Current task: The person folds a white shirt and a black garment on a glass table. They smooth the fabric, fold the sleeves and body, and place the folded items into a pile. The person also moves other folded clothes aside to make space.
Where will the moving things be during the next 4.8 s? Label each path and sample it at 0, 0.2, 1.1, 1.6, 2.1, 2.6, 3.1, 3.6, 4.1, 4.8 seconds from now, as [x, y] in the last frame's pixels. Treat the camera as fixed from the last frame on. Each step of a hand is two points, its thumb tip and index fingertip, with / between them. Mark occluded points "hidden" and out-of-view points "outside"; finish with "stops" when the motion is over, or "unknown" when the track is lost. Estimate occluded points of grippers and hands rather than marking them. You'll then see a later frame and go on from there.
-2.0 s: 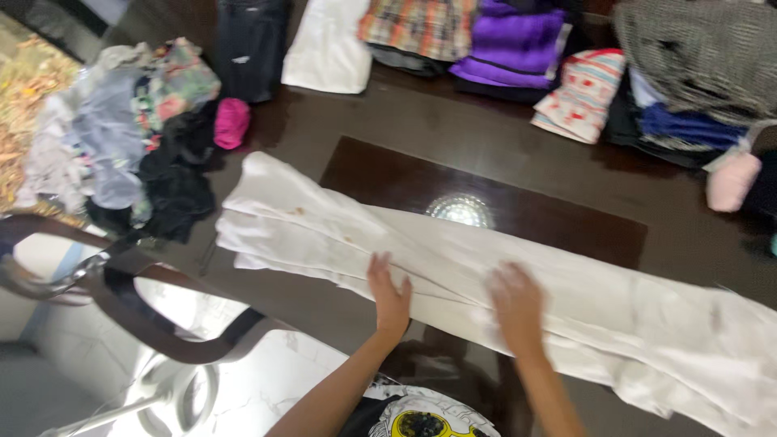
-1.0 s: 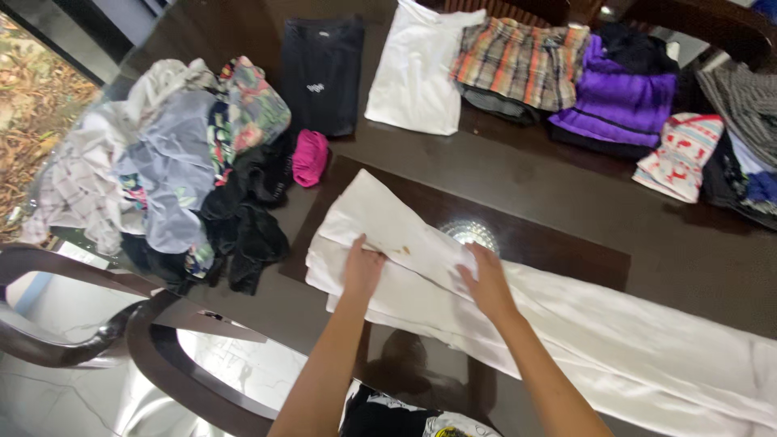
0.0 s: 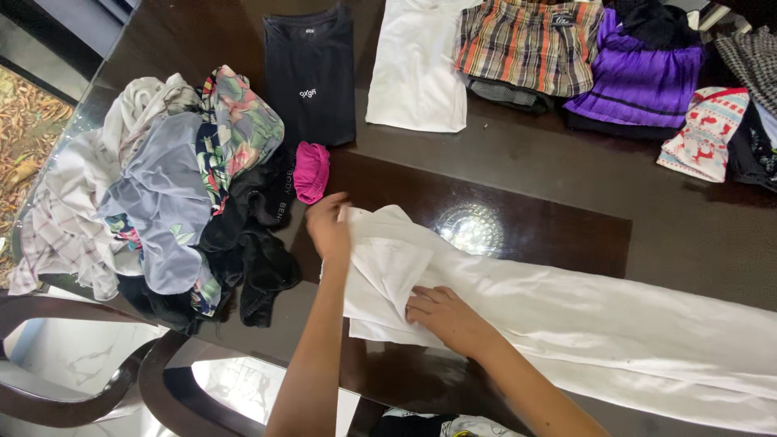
white garment: [559, 322] [559, 322] [559, 320] [566, 329] [618, 359] [753, 398] [758, 401] [755, 393] outside outside
left hand: [354, 206]/[350, 200] [401, 209]/[387, 204] [370, 247]/[362, 241] [351, 262]/[323, 249] [415, 290]/[401, 268] [573, 384]/[585, 364] [529, 354]/[497, 319] [531, 352]/[494, 319] [676, 418]/[683, 376] [670, 375]/[641, 344]
right hand: [430, 322]/[415, 320] [429, 326]/[418, 323] [438, 338]/[433, 304] [459, 307]/[457, 283] [467, 314]/[462, 281] [638, 363]/[636, 339] [655, 371]/[689, 350] [642, 369]/[702, 348] outside [700, 393]/[720, 351]

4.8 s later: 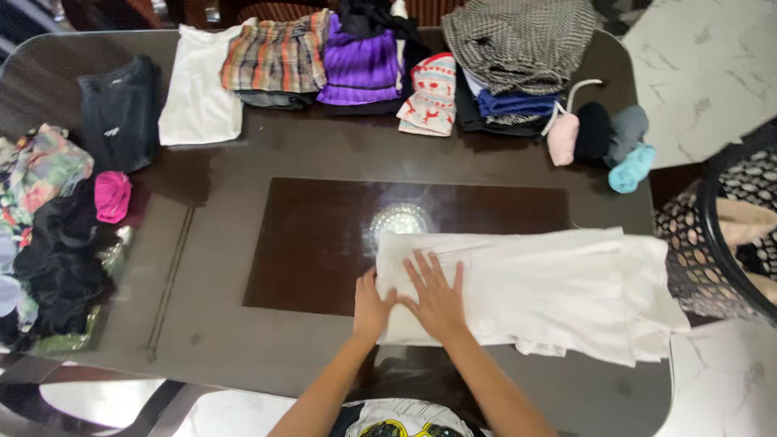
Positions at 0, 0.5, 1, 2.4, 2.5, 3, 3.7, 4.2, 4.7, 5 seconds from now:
white garment: [524, 291] [519, 282] [618, 286] [473, 278] [478, 273] [480, 259] [476, 267] [463, 253] [397, 152] [364, 42]
left hand: [395, 286]/[374, 265] [393, 292]/[381, 281] [572, 315]/[564, 277] [468, 354]/[478, 329] [457, 337]/[455, 314] [434, 242]/[419, 232] [520, 214]/[519, 199] [432, 273]/[408, 274] [368, 163]/[352, 148] [341, 54]/[332, 44]
right hand: [407, 291]/[416, 253] [470, 288]/[488, 257] [561, 280]/[566, 258] [538, 256]/[525, 257] [542, 263]/[531, 261] [525, 244]/[538, 235] [515, 284]/[526, 274] [479, 265]/[494, 250] [404, 140]/[419, 128] [374, 33]/[397, 20]

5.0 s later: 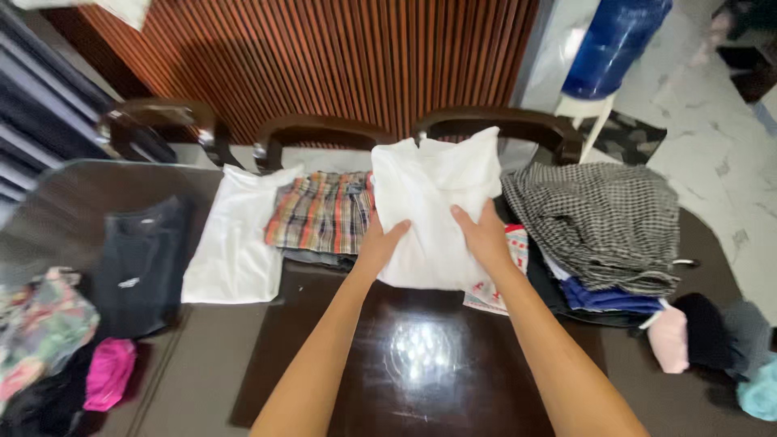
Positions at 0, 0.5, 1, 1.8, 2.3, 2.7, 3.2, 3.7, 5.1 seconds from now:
white garment: [433, 209] [427, 195] [420, 185] stops
black underwear with lettered waistband: [58, 388] [58, 388] [58, 388] [58, 388] [48, 388] outside outside outside outside
left hand: [409, 225]/[396, 207] [398, 207]/[363, 189] outside/[412, 432] outside [74, 408]/[46, 402] outside outside outside outside
right hand: [454, 211]/[477, 193] [447, 197]/[464, 186] [433, 436]/[432, 400] outside outside outside outside outside outside

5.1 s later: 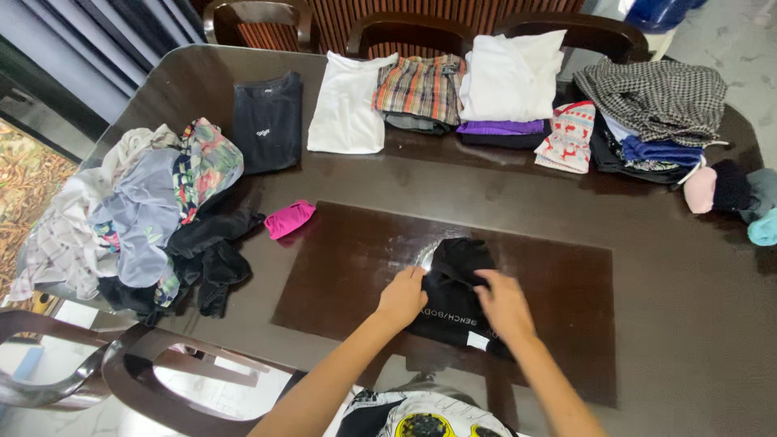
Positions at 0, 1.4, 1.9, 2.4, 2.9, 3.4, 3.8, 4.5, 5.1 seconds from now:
black underwear with lettered waistband: [461, 297] [490, 279] [473, 279] [512, 265] [475, 261] [464, 236] [449, 263] [440, 273] [433, 275]
left hand: [422, 299]/[423, 279] [472, 245]/[477, 232] [441, 225]/[439, 236] [449, 258]/[457, 263] [393, 235]/[396, 204] [361, 213]/[363, 209] [386, 313]/[393, 307] [372, 317]/[372, 310] [374, 325]/[380, 310]
right hand: [480, 288]/[477, 273] [484, 234]/[486, 221] [494, 269]/[492, 267] [547, 224]/[512, 199] [566, 264]/[573, 208] [578, 232]/[581, 217] [519, 315]/[513, 302] [519, 311]/[518, 307] [506, 324]/[506, 308]

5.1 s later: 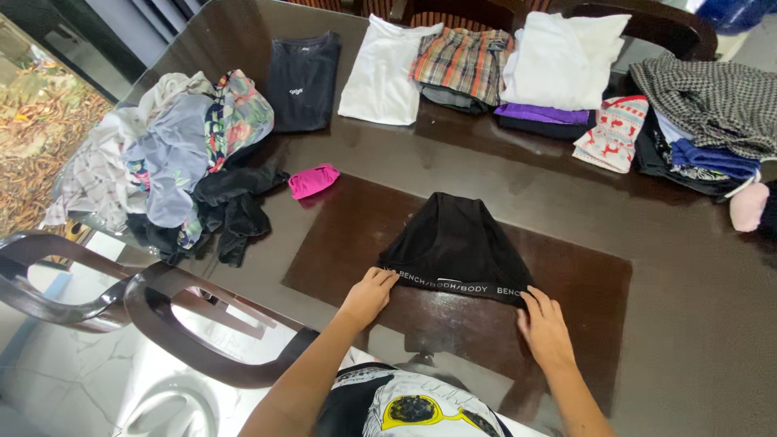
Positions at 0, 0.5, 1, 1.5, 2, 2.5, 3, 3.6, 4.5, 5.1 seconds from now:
black underwear with lettered waistband: [454, 249] [451, 249] [449, 248] [447, 252] [448, 260] [470, 276] [466, 242] [471, 275] [478, 241] [480, 259]
left hand: [387, 290]/[395, 276] [379, 263]/[378, 257] [388, 273]/[392, 265] [380, 272]/[385, 261] [411, 268]/[422, 254] [444, 269]/[445, 264] [450, 244]/[455, 225] [451, 257]/[472, 252] [468, 239]/[475, 212] [446, 263]/[452, 219]
right hand: [522, 310]/[524, 295] [525, 291]/[529, 283] [519, 298]/[516, 280] [514, 300]/[516, 280] [511, 283]/[516, 289] [526, 247]/[515, 251] [470, 242]/[473, 229] [500, 212]/[513, 197] [472, 258]/[477, 235] [475, 270]/[470, 240]

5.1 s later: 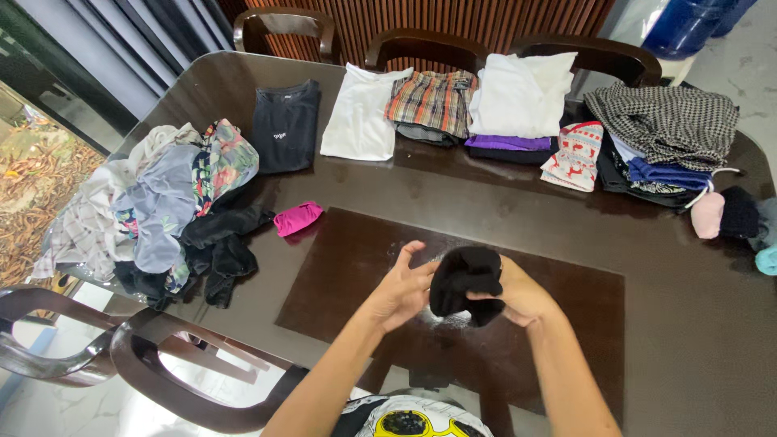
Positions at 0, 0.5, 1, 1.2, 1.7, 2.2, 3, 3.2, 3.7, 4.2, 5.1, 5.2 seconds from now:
black underwear with lettered waistband: [466, 284] [439, 263] [434, 267] [439, 268] [448, 275] [471, 265] [443, 302] [435, 284] [438, 282] [479, 278] [472, 259] [465, 265]
left hand: [435, 290]/[438, 249] [437, 279]/[435, 248] [444, 288]/[439, 253] [440, 294]/[435, 250] [432, 297]/[443, 248] [456, 279]/[445, 250] [423, 307]/[428, 300] [419, 304]/[421, 276] [424, 301]/[420, 276] [458, 294]/[450, 272] [445, 288]/[446, 251] [445, 294]/[441, 256]
right hand: [463, 295]/[456, 267] [459, 277]/[460, 257] [447, 281]/[452, 267] [448, 279]/[450, 257] [459, 282]/[465, 279] [470, 283]/[482, 248] [452, 307]/[445, 275] [450, 292]/[450, 264] [446, 297]/[454, 269] [486, 288]/[504, 278] [491, 266]/[481, 241] [480, 266]/[469, 243]

